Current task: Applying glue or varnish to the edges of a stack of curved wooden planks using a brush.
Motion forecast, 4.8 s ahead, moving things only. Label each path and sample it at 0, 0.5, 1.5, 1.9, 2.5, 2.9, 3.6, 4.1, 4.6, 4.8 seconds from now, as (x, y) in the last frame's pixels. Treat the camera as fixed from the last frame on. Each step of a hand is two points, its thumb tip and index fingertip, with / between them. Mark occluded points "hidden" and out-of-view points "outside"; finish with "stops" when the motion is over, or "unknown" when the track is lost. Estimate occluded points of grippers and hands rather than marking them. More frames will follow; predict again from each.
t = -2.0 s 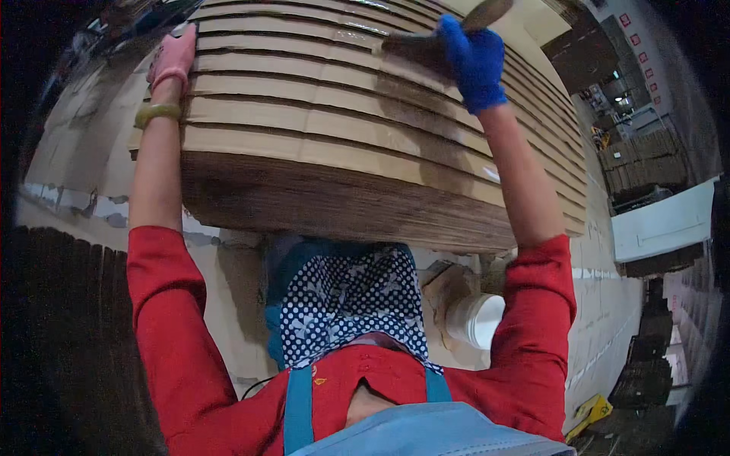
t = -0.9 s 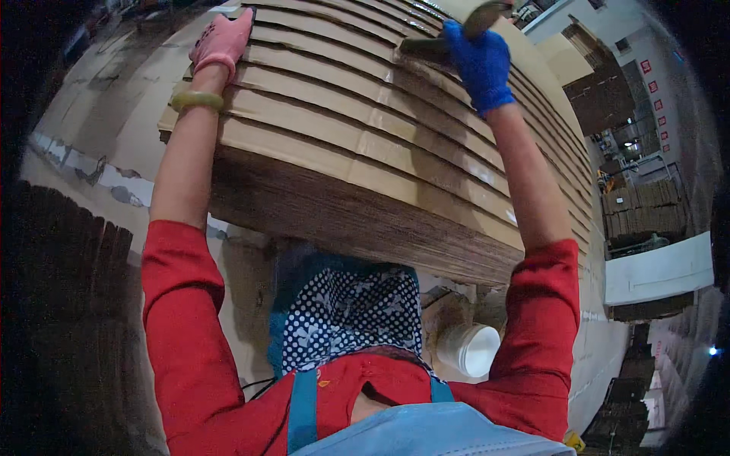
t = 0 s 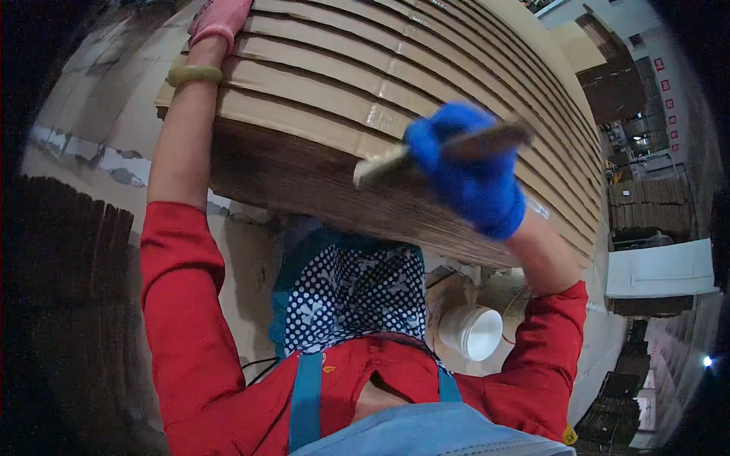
wide wooden-handled glue brush: (433, 153) (446, 163) (562, 200) (547, 108) (517, 81) (477, 31) (562, 179) (487, 196) (410, 167) (463, 255)
left hand: outside outside outside outside outside outside outside outside/(223, 4) outside outside
right hand: (417, 134)/(428, 139) (430, 130)/(438, 142) (575, 190)/(564, 192) (560, 94)/(550, 102) (531, 64)/(524, 79) (505, 4)/(504, 24) (573, 168)/(565, 168) (473, 194)/(476, 191) (404, 183)/(407, 169) (451, 256)/(460, 249)

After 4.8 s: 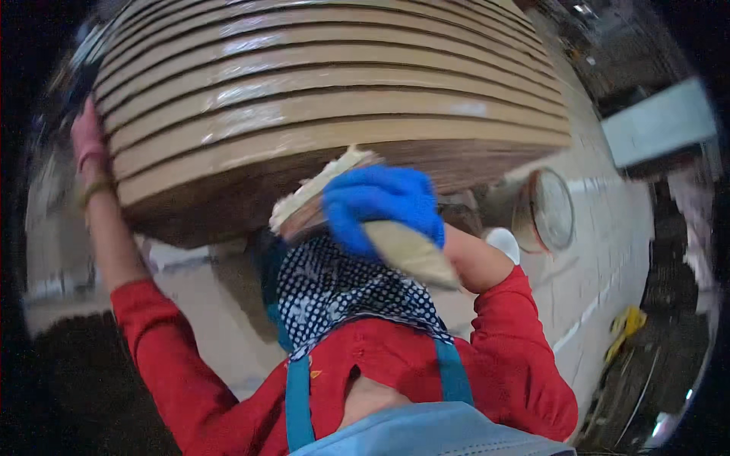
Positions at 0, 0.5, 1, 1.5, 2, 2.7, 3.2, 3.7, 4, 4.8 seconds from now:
wide wooden-handled glue brush: (359, 214) (510, 125) (511, 29) (486, 9) (571, 207) (497, 258) (512, 268) (524, 268) (504, 262) (500, 38)
left hand: (92, 95)/(89, 110) (84, 103)/(77, 112) (82, 104)/(71, 125) (81, 103)/(70, 126) (76, 106)/(67, 128) (65, 110)/(56, 131) (68, 105)/(58, 125) (74, 103)/(64, 122) (76, 101)/(68, 117) (86, 107)/(72, 123)
right hand: (350, 221)/(347, 211) (515, 116)/(512, 116) (518, 18)/(509, 20) (495, 2)/(489, 12) (570, 206)/(571, 201) (501, 255)/(495, 258) (520, 269)/(516, 268) (529, 275)/(525, 271) (496, 262)/(501, 256) (505, 19)/(494, 27)

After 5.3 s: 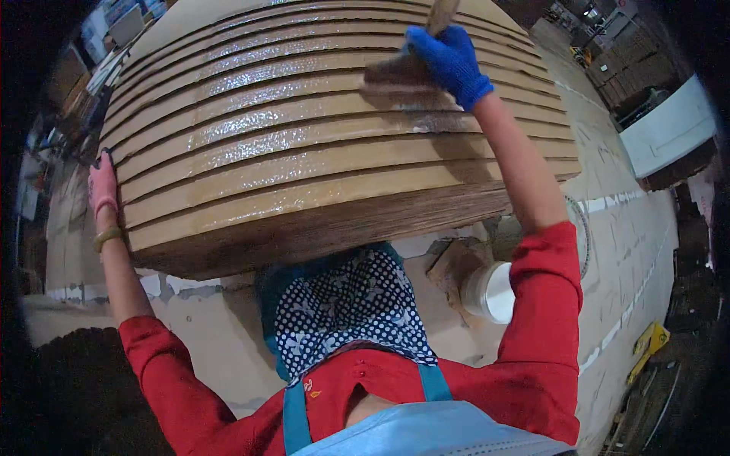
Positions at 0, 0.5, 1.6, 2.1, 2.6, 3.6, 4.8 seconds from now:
wide wooden-handled glue brush: (415, 59) (460, 92) (463, 37) (521, 133) (416, 94) (535, 187) (508, 172)
right hand: (407, 40)/(413, 51) (461, 67)/(454, 77) (479, 15)/(473, 20) (525, 113)/(511, 122) (404, 63)/(408, 74) (549, 169)/(537, 169) (518, 154)/(509, 155)

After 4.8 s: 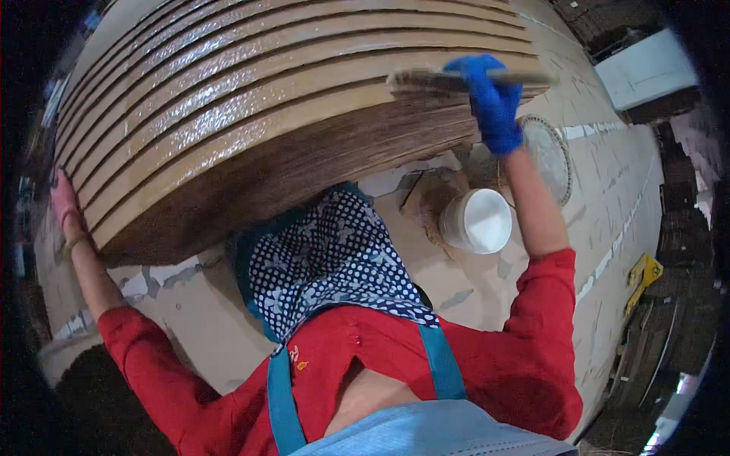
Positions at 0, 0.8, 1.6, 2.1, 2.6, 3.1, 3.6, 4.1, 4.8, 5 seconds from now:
wide wooden-handled glue brush: (462, 81) (407, 27) (325, 87) (423, 40) outside (504, 61) (356, 140) (314, 67) (440, 201) (431, 221)
left hand: (61, 169)/(57, 181) (63, 163)/(55, 180) (64, 163)/(57, 180) (63, 167)/(57, 183) (61, 168)/(57, 180) (61, 165)/(57, 178) (65, 163)/(61, 176) (65, 175)/(57, 189) (61, 224)/(66, 233) (64, 234)/(72, 248)
right hand: (470, 61)/(460, 63) (399, 11)/(400, 23) (300, 63)/(309, 68) (420, 22)/(413, 29) outside (507, 43)/(494, 48) (332, 132)/(325, 127) (290, 66)/(292, 70) (440, 201)/(438, 198) (440, 215)/(443, 210)

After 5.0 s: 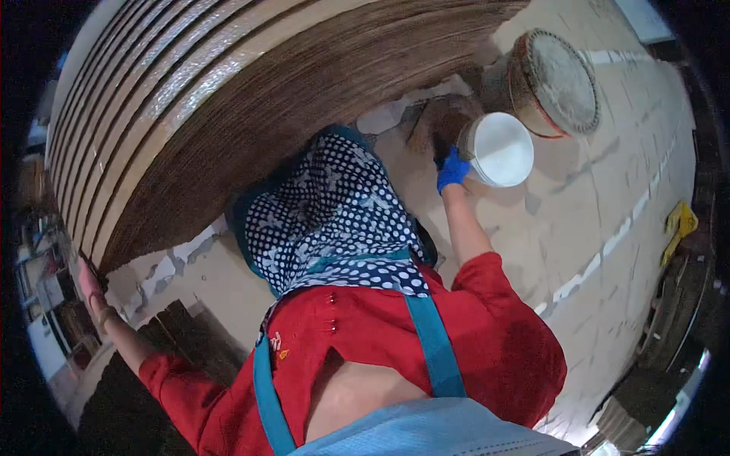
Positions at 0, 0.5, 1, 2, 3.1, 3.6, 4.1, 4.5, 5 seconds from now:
wide wooden-handled glue brush: (445, 152) (427, 142) stops
bunch of fanned cardboard sheets: (143, 57) (143, 57) outside (214, 5) (169, 48) (148, 54) (145, 45) (144, 30) outside
left hand: (81, 251)/(92, 259) (81, 253)/(94, 264) (83, 276)/(78, 271) (78, 259)/(82, 253) (82, 245)/(88, 252) (79, 250)/(84, 252) (74, 237)/(80, 230) (72, 244)/(74, 239) (63, 253)/(67, 256)
right hand: (451, 145)/(456, 138) (441, 128)/(431, 122) outside outside outside outside outside outside outside

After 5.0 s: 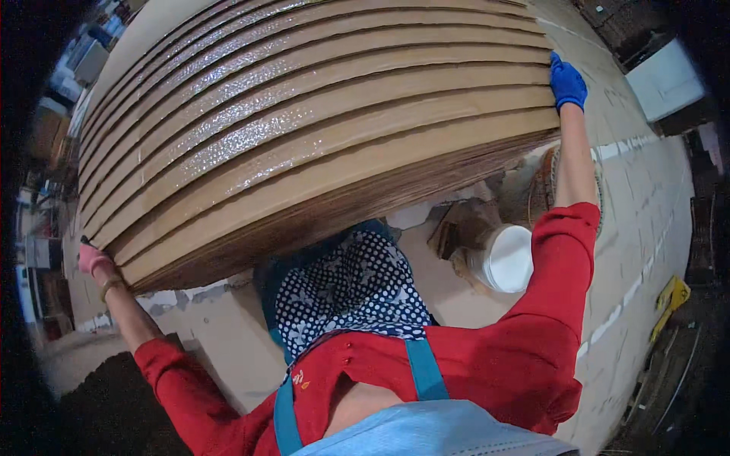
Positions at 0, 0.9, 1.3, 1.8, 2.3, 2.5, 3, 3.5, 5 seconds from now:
bunch of fanned cardboard sheets: (285, 57) (276, 71) (267, 66) (256, 74) (273, 107) (272, 98) (255, 116) (247, 118) (278, 83)
left hand: (84, 240)/(87, 244) (93, 253)/(91, 254) (105, 262)/(95, 260) (87, 253)/(75, 249) (114, 250)/(98, 239) (113, 248)/(100, 237) (108, 244)/(105, 238) (112, 254)/(118, 263) (91, 257)/(87, 249)
right hand: (551, 54)/(558, 67) (555, 86)/(565, 99) (575, 101)/(564, 108) (577, 95)/(546, 83) (530, 86)/(536, 89) (529, 85)/(534, 90) (538, 81)/(543, 86) (560, 85)/(569, 85) (539, 90)/(555, 91)

